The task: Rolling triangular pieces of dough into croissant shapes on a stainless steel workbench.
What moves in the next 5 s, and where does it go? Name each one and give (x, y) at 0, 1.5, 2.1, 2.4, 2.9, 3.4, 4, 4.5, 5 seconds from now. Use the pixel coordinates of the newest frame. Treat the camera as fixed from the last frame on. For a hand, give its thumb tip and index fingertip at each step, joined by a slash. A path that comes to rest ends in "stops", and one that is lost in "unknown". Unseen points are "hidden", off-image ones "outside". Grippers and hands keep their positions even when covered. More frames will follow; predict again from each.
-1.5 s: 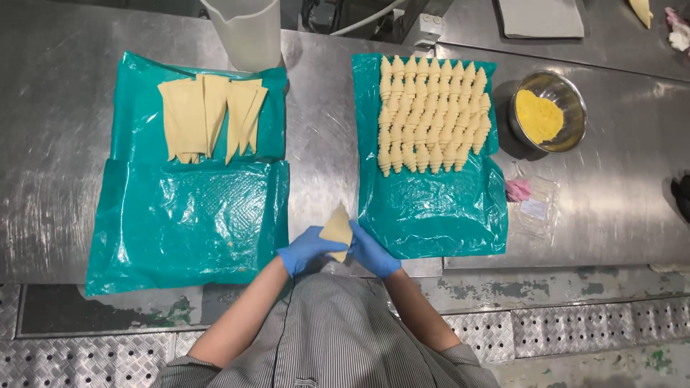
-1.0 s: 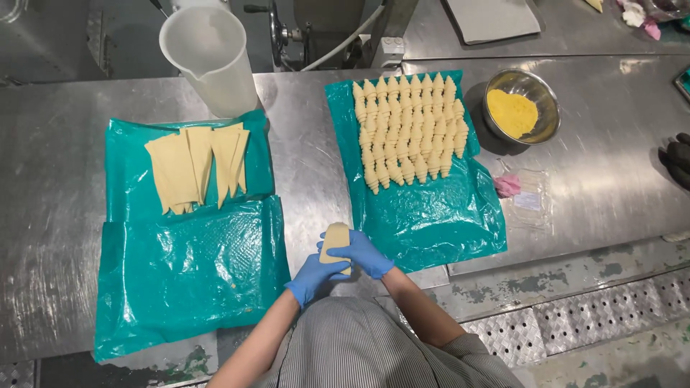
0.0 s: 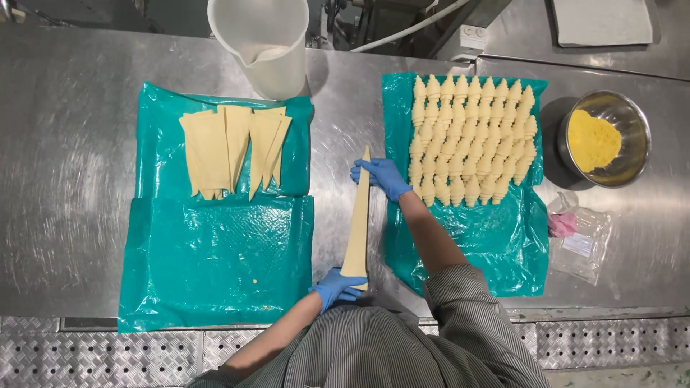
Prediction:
triangular croissant dough piece: (358, 232) (348, 234) (345, 220) (345, 220) (344, 222) (347, 222) (347, 213) stops
left hand: (364, 279)/(363, 279) (353, 285)/(344, 297) (342, 264)/(341, 260) (344, 269)/(341, 262) (340, 268)/(338, 256) (343, 279)/(346, 259) (348, 268)/(350, 249) (346, 257)/(352, 240) (344, 241)/(352, 233)
right hand: (360, 161)/(356, 164) (367, 153)/(367, 144) (349, 265)/(350, 254) (351, 261)/(351, 257) (355, 261)/(354, 252) (352, 282)/(351, 259) (350, 263)/(355, 239) (359, 245)/(361, 224) (361, 247)/(364, 226)

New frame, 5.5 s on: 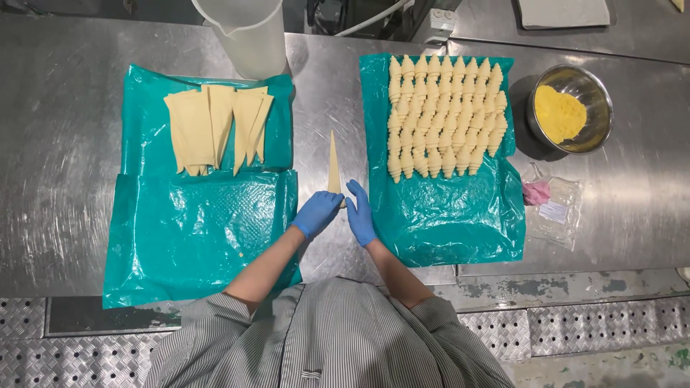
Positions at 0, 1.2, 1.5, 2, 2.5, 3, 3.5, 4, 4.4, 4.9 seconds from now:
triangular croissant dough piece: (334, 181) (385, 214) (382, 214) (388, 214) (399, 213) (403, 212) (404, 213) (405, 206) stops
left hand: (338, 209)/(341, 200) (382, 218)/(390, 201) (384, 218)/(388, 201) (396, 223)/(401, 202) (401, 222)/(404, 198) (412, 225)/(414, 206) (411, 228)/(413, 211) (412, 221)/(413, 197) (410, 224)/(411, 201) (416, 220)/(416, 195)
right hand: (345, 198)/(346, 184) (399, 223)/(407, 228) (401, 227)/(406, 224) (408, 226)/(412, 223) (421, 227)/(422, 224) (424, 229)/(423, 222) (425, 232)/(429, 222) (433, 230)/(439, 217) (432, 226)/(436, 212) (434, 220)/(432, 210)

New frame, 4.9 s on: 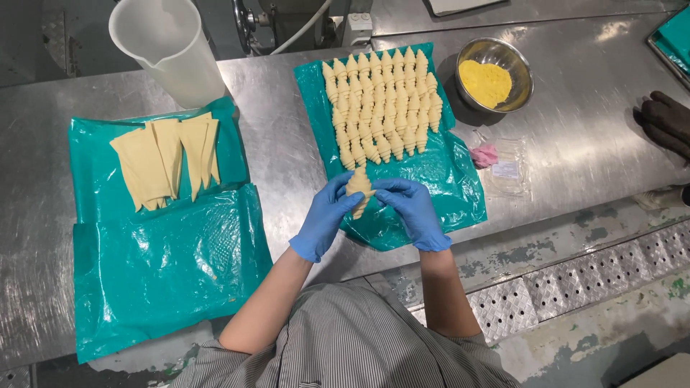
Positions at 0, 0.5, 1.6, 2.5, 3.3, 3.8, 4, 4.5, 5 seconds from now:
triangular croissant dough piece: (359, 191) (378, 192) (427, 128) (438, 146) stops
triangular croissant dough piece: (143, 165) (143, 165) (143, 165) (105, 170) (296, 238) (323, 265) (323, 276) (324, 272) (322, 258)
left hand: (359, 195)/(357, 175) (367, 184)/(383, 180) (317, 228)/(315, 233) (145, 193)/(126, 195) (301, 252)/(307, 241) (334, 264)/(338, 259) (307, 277)/(337, 269) (315, 280)/(341, 269) (331, 268)/(336, 261)
right hand: (379, 192)/(375, 184) (390, 192)/(391, 177) (423, 135)/(442, 128) (275, 246)/(266, 231) (307, 228)/(298, 224) (335, 247)/(317, 256) (333, 257)/(322, 256) (329, 259)/(322, 255) (323, 259)/(316, 255)

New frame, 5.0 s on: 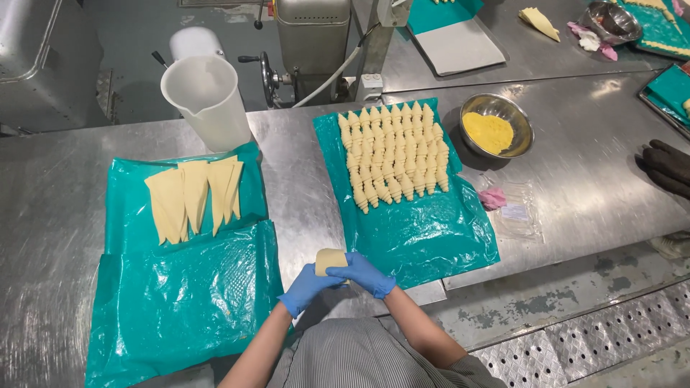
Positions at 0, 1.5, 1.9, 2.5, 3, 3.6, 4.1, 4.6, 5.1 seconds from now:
triangular croissant dough piece: (331, 261) (305, 227) (306, 237) (302, 233) (304, 236) stops
left hand: (338, 276)/(342, 271) (325, 277)/(327, 283) (330, 291)/(330, 293) (325, 277)/(306, 288) (311, 286)/(297, 275) (311, 264)/(306, 264) (307, 268)/(306, 265) (306, 270)/(304, 269) (306, 292)/(314, 272)
right hand: (331, 268)/(324, 265) (291, 168)/(288, 174) (287, 169)/(286, 173) (282, 174)/(280, 164) (314, 255)/(313, 242) (315, 266)/(316, 261) (321, 262)/(325, 254) (322, 275)/(322, 267) (318, 289)/(313, 265)

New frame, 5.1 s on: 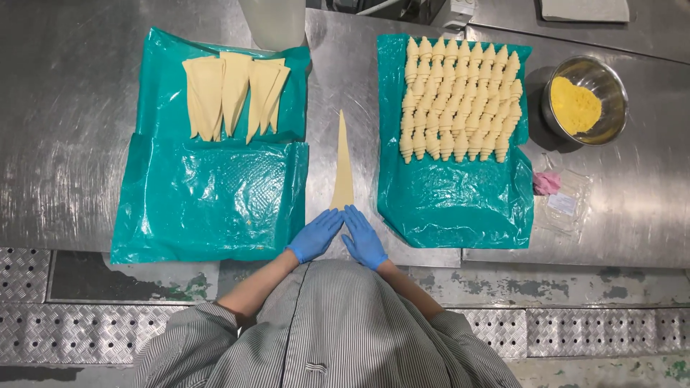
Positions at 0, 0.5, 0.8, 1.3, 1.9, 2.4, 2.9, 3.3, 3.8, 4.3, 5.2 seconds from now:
triangular croissant dough piece: (344, 181) (342, 170) (343, 175) (342, 159) (357, 168) (375, 191) (394, 200) (396, 201) (387, 199) (392, 197) (387, 192)
left hand: (329, 234)/(342, 218) (339, 210)/(339, 189) (342, 217)/(347, 200) (345, 184)/(347, 167) (357, 174)/(355, 168) (371, 193)/(374, 180) (390, 204)/(397, 188) (401, 212)/(404, 197) (390, 205)/(393, 184) (396, 201)/(401, 185) (388, 198)/(390, 182)
right hand: (342, 235)/(344, 211) (347, 202)/(346, 179) (353, 200)/(357, 177) (358, 194)/(364, 173) (360, 178)/(378, 154) (393, 201)/(395, 204) (406, 209)/(409, 207) (406, 210)/(410, 208) (415, 209)/(414, 206) (408, 202)/(407, 198) (408, 202)/(409, 193)

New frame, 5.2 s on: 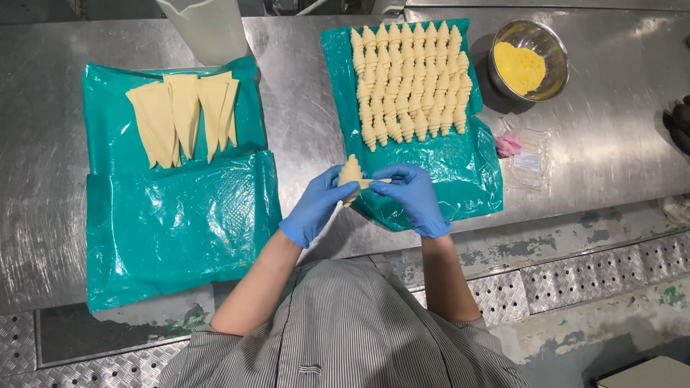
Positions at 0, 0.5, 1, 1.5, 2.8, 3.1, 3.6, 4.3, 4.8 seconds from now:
triangular croissant dough piece: (351, 180) (357, 177) (386, 170) (420, 148) (466, 112) stops
triangular croissant dough piece: (153, 119) (153, 119) (153, 119) (153, 119) (153, 119) (148, 112) (164, 125) (197, 126) (335, 200)
left hand: (355, 186)/(356, 171) (358, 182)/(359, 166) (374, 171)/(382, 164) (370, 160)/(378, 175) (273, 169)/(277, 169) (173, 110)/(164, 97) (166, 108)/(158, 95) (196, 120)/(196, 119) (314, 206)/(328, 198)
right hand: (375, 186)/(374, 178) (380, 183)/(378, 172) (398, 177)/(396, 168) (417, 157)/(412, 149) (321, 205)/(311, 190) (319, 215)/(312, 199) (321, 213)/(314, 200) (318, 208)/(312, 195) (334, 199)/(322, 192)

